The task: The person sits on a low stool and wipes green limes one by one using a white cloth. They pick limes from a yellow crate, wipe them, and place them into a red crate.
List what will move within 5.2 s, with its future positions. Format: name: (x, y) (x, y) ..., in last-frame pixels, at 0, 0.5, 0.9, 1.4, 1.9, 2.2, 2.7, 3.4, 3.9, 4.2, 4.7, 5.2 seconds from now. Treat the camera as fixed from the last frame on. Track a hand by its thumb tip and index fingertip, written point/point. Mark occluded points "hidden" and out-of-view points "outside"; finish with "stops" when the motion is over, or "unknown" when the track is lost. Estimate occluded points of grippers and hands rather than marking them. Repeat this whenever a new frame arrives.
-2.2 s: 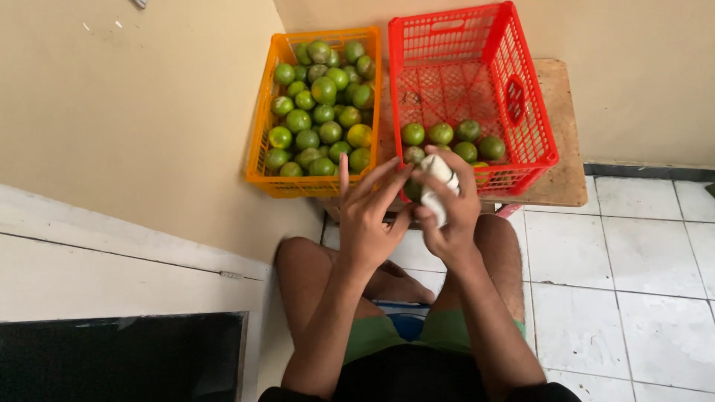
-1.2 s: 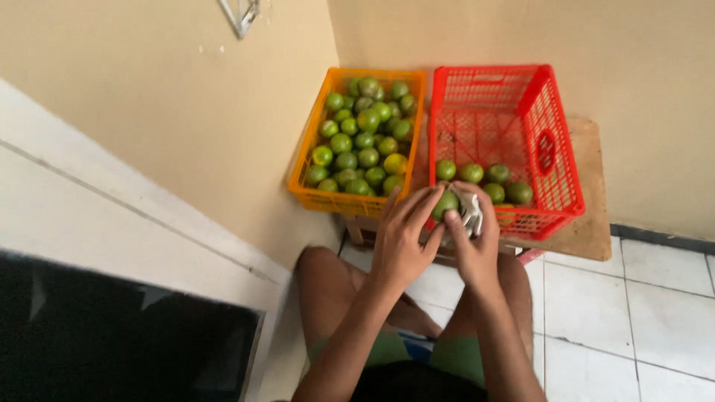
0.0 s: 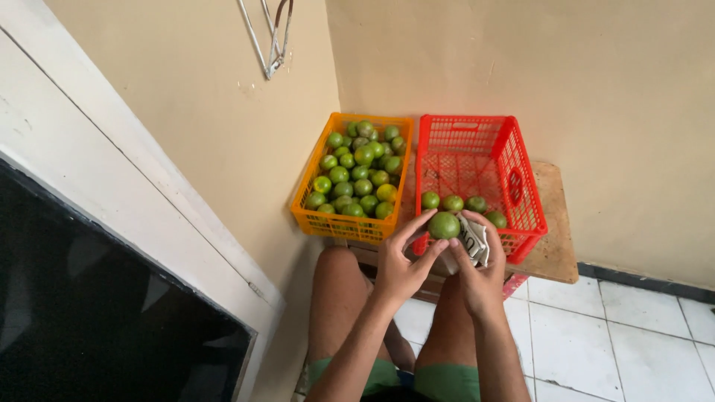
white cloth with black print: (473, 240) (452, 241) (449, 231) (467, 231) (467, 240) (439, 260) (453, 243) (460, 229) (486, 232) (465, 213) (497, 198) (493, 190)
green lime: (444, 226) (432, 225) (422, 224) (443, 231) (447, 243) (436, 242) (440, 243) (438, 239) (422, 219) (443, 204) (474, 204) (498, 204)
left hand: (447, 245)/(436, 211) (433, 250)/(428, 208) (429, 243)/(413, 204) (434, 248)/(436, 214) (443, 259)/(442, 225) (439, 254)/(430, 219) (444, 254)/(439, 222) (436, 254)/(430, 223) (426, 231)/(414, 204) (455, 217)/(438, 195) (432, 200)/(428, 183) (424, 191)/(423, 181)
right hand: (451, 241)/(469, 212) (435, 252)/(449, 209) (437, 242)/(454, 204) (459, 237)/(464, 210) (457, 249)/(461, 221) (459, 240)/(434, 230) (466, 243)/(443, 231) (451, 239)/(455, 212) (479, 241)/(483, 215) (452, 222)/(448, 188) (510, 202)/(501, 191) (506, 199)/(495, 187)

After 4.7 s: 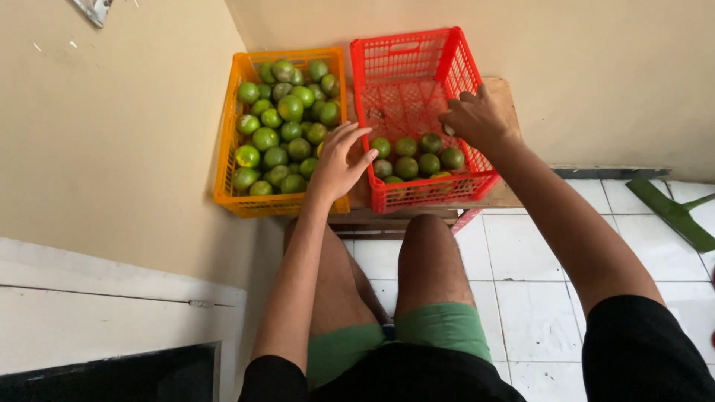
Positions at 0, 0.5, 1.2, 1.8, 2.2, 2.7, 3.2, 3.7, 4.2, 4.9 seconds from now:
green lime: (423, 149) (452, 139) stops
green lime: (265, 138) (265, 138) (265, 138) (265, 138) (265, 138) (247, 134) (237, 133) (241, 131) stops
left hand: (379, 152)/(371, 131) (367, 145)/(365, 130) (357, 139)/(359, 127) (297, 141)/(269, 108) (292, 137)/(254, 116) (284, 134)/(251, 112) (266, 133)/(254, 115) (274, 136)/(259, 111) (280, 139)/(260, 115) (271, 129)/(254, 118)
right hand: (463, 131)/(452, 120) (459, 128)/(446, 116) (437, 142)/(437, 123) (441, 138)/(443, 118) (441, 135)/(445, 114) (437, 133)/(444, 111) (438, 132)/(444, 111) (436, 136)/(442, 116) (437, 134)/(445, 113) (439, 145)/(446, 108)

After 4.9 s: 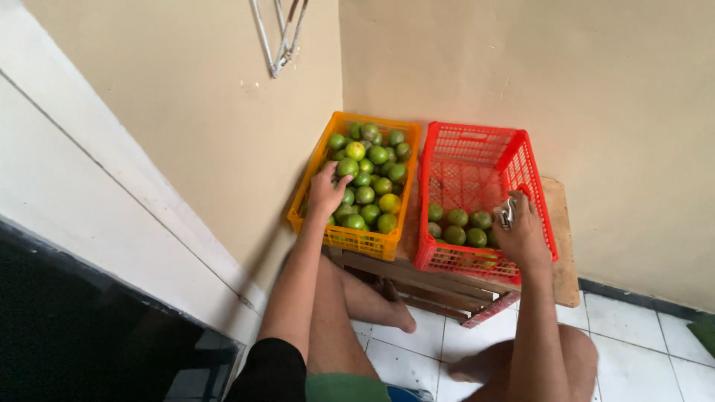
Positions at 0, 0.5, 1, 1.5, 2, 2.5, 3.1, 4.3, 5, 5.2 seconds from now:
white cloth with black print: (507, 212) (522, 210) (517, 249) (517, 239) (557, 274) (520, 249) (542, 276) (512, 273) (505, 249) (491, 261)
green lime: (347, 169) (367, 176) (503, 232) (510, 255) (487, 221) (504, 234) (519, 243) (502, 240) (490, 241) (491, 233)
left hand: (352, 177)/(340, 165) (355, 182)/(352, 162) (489, 262)/(484, 224) (493, 278)/(519, 247) (481, 255)/(477, 216) (488, 269)/(488, 230) (497, 278)/(507, 237) (475, 269)/(492, 230) (465, 273)/(472, 235) (468, 265)/(473, 229)
right hand: (497, 222)/(509, 192) (510, 207)/(529, 185) (514, 255)/(509, 230) (529, 241)/(522, 211) (561, 272)/(549, 248) (518, 241)/(498, 227) (538, 271)/(531, 248) (495, 271)/(493, 249) (494, 238)/(477, 230) (476, 245)/(474, 230)

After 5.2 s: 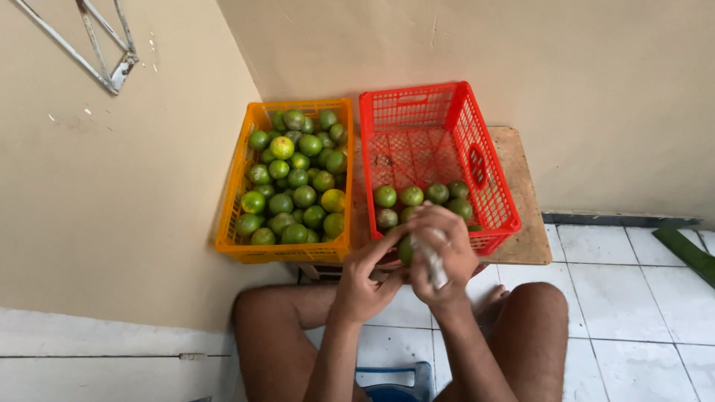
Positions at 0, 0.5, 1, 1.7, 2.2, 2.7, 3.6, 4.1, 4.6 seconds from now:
white cloth with black print: (431, 262) (423, 263) (428, 264) (466, 241) (465, 240) (457, 242) (428, 241) (442, 234) (439, 233)
left hand: (414, 263)/(410, 225) (411, 267)/(411, 232) (410, 268)/(405, 232) (416, 269)/(411, 225) (414, 267)/(403, 225) (416, 266)/(409, 223) (401, 271)/(402, 227) (413, 272)/(408, 221) (408, 269)/(406, 218)
right hand: (412, 247)/(408, 228) (404, 249)/(399, 231) (407, 254)/(400, 231) (461, 230)/(444, 215) (455, 231)/(440, 214) (446, 230)/(432, 215) (414, 245)/(413, 216) (426, 244)/(436, 201) (422, 248)/(430, 203)

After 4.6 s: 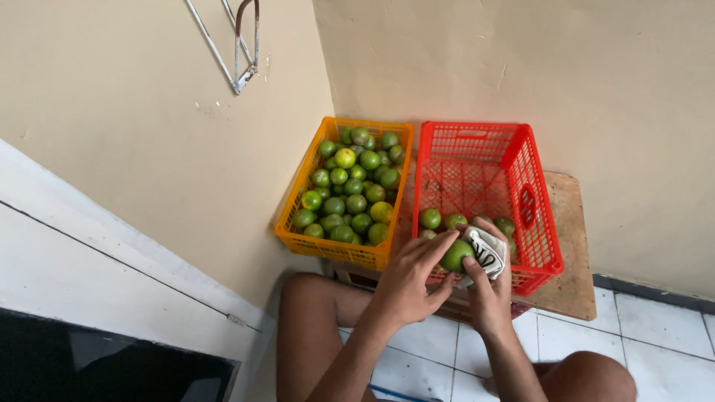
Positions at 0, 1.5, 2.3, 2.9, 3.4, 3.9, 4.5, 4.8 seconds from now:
white cloth with black print: (484, 252) (485, 238) (484, 239) (502, 246) (506, 248) (501, 246) stops
green lime: (457, 256) (456, 238) (453, 240) (475, 243) stops
left hand: (449, 279)/(456, 230) (451, 257)/(442, 222) (454, 259)/(448, 218) (470, 262)/(472, 219) (474, 266)/(476, 225) (472, 265)/(472, 224) (475, 257)/(468, 218) (474, 262)/(469, 223)
right hand: (465, 263)/(480, 223) (479, 240)/(479, 209) (470, 238)/(477, 208) (487, 245)/(492, 219) (488, 244)/(495, 221) (485, 243)/(490, 220) (493, 245)/(494, 218) (491, 245)/(491, 215)

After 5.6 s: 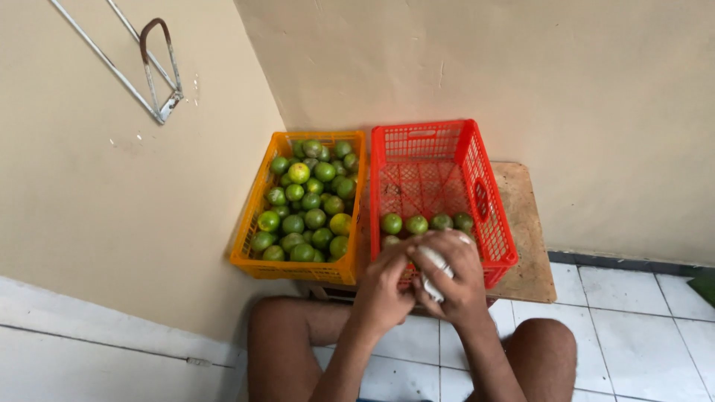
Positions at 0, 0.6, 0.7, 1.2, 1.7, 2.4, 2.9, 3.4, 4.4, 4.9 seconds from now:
white cloth with black print: (435, 271) (464, 262) (463, 262) (453, 259) (470, 253) (464, 278) (462, 282) (457, 286) (465, 288) (440, 283)
green lime: (432, 255) (435, 262) (435, 262) (425, 244) (442, 264) (434, 273) (432, 274) (427, 276) (434, 288) (420, 267)
left hand: (421, 279)/(420, 238) (436, 286)/(426, 234) (435, 285)/(432, 241) (432, 262)/(415, 219) (441, 287)/(435, 244) (426, 295)/(434, 251) (428, 295)/(431, 250) (424, 294)/(430, 250) (432, 307)/(438, 273) (416, 293)/(422, 253)
right hand: (419, 270)/(421, 245) (453, 261)/(449, 236) (452, 261)/(452, 234) (439, 263)/(445, 234) (468, 254)/(456, 233) (437, 279)/(429, 264) (441, 281)/(428, 268) (435, 287)/(423, 271) (440, 294)/(430, 284) (416, 285)/(414, 273)

